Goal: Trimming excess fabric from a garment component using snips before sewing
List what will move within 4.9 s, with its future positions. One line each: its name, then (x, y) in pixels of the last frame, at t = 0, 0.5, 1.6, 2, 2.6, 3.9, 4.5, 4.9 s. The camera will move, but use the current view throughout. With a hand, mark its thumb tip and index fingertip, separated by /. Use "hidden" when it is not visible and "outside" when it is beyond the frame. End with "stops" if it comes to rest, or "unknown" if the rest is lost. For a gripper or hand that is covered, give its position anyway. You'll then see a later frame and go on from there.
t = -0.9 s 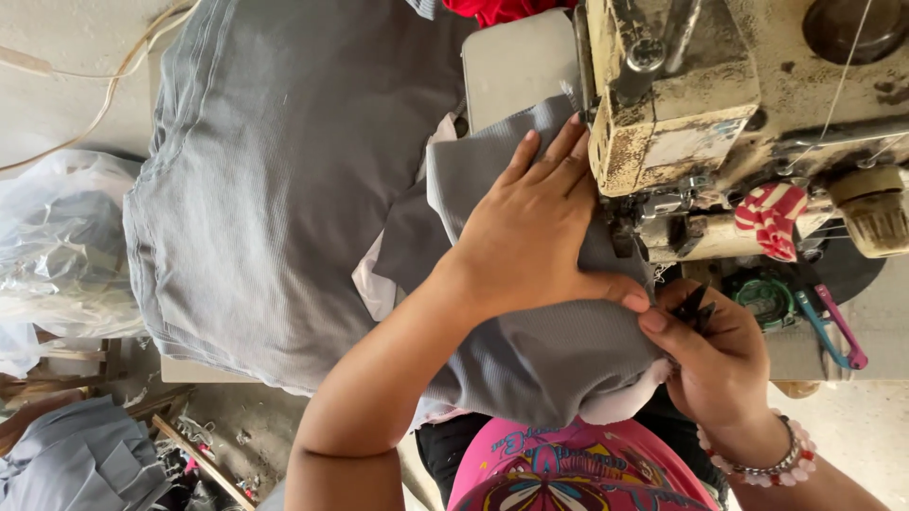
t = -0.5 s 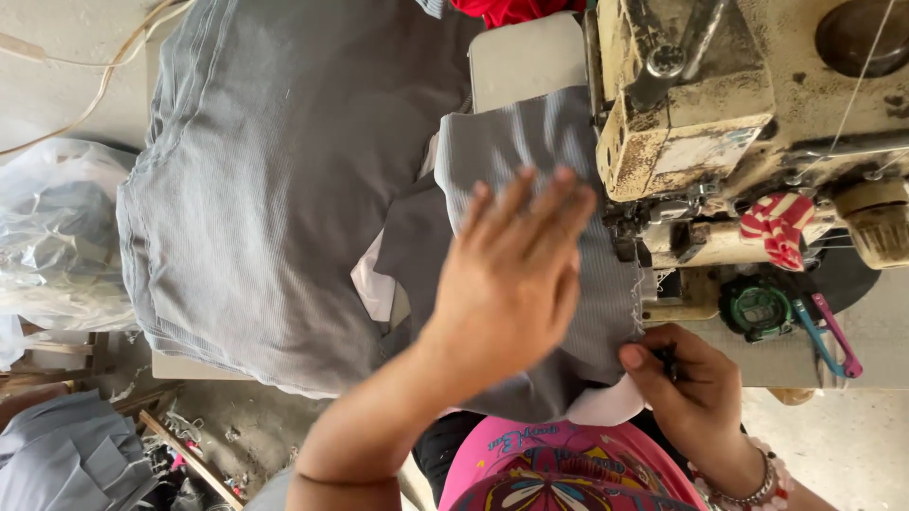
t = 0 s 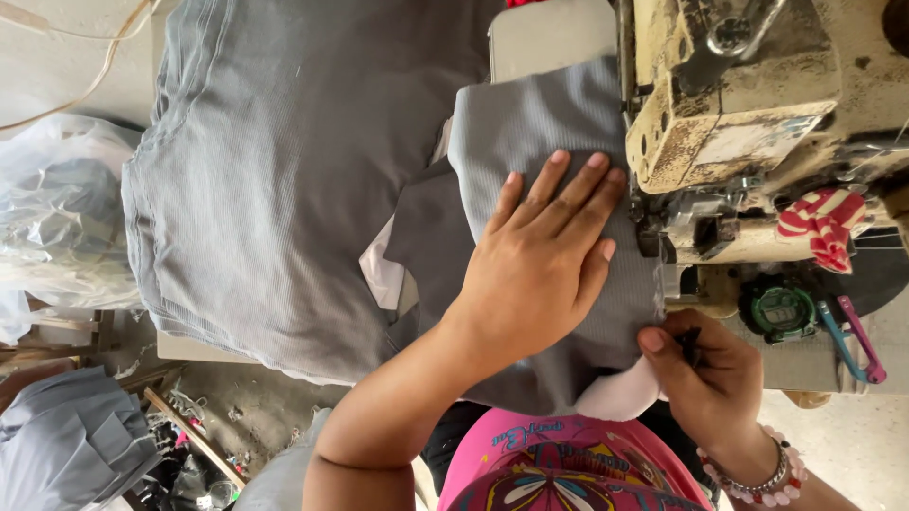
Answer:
gray ribbed garment piece with white panel: (547, 248) (552, 240) (554, 236) (549, 224) (548, 232) (535, 183) (537, 178) (532, 160)
black thread snips: (690, 345) (701, 335) (755, 304) (752, 317) (774, 318) (717, 345) (725, 353) (706, 360)
left hand: (604, 240)/(619, 177) (604, 174)/(621, 112) (437, 329)/(463, 285) (618, 347)/(631, 312) (630, 315)/(633, 286) (576, 257)/(623, 258) (617, 271)/(627, 229) (598, 255)/(625, 207)
right hand: (648, 335)/(653, 346) (660, 325)/(661, 325) (694, 342)/(694, 305) (701, 328)/(686, 292) (722, 325)/(707, 306) (658, 341)/(660, 350) (663, 341)/(658, 350) (652, 340)/(686, 319)

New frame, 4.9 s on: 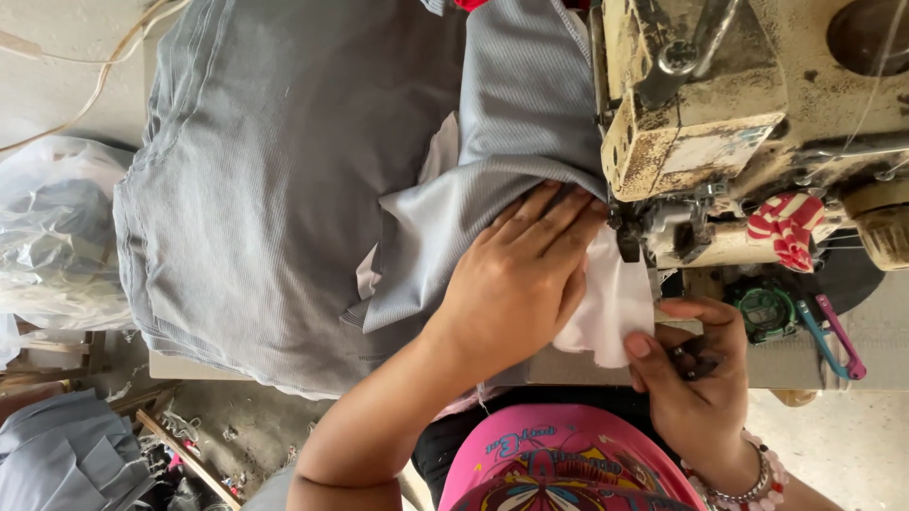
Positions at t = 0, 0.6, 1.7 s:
gray ribbed garment piece with white panel: (514, 168) (498, 123) (467, 106)
black thread snips: (690, 358) (666, 343) (679, 342)
left hand: (581, 258)/(604, 210) (571, 185)/(596, 150) (542, 158)/(496, 94)
right hand: (637, 340)/(670, 319) (623, 311)/(630, 289) (634, 347)/(672, 295)

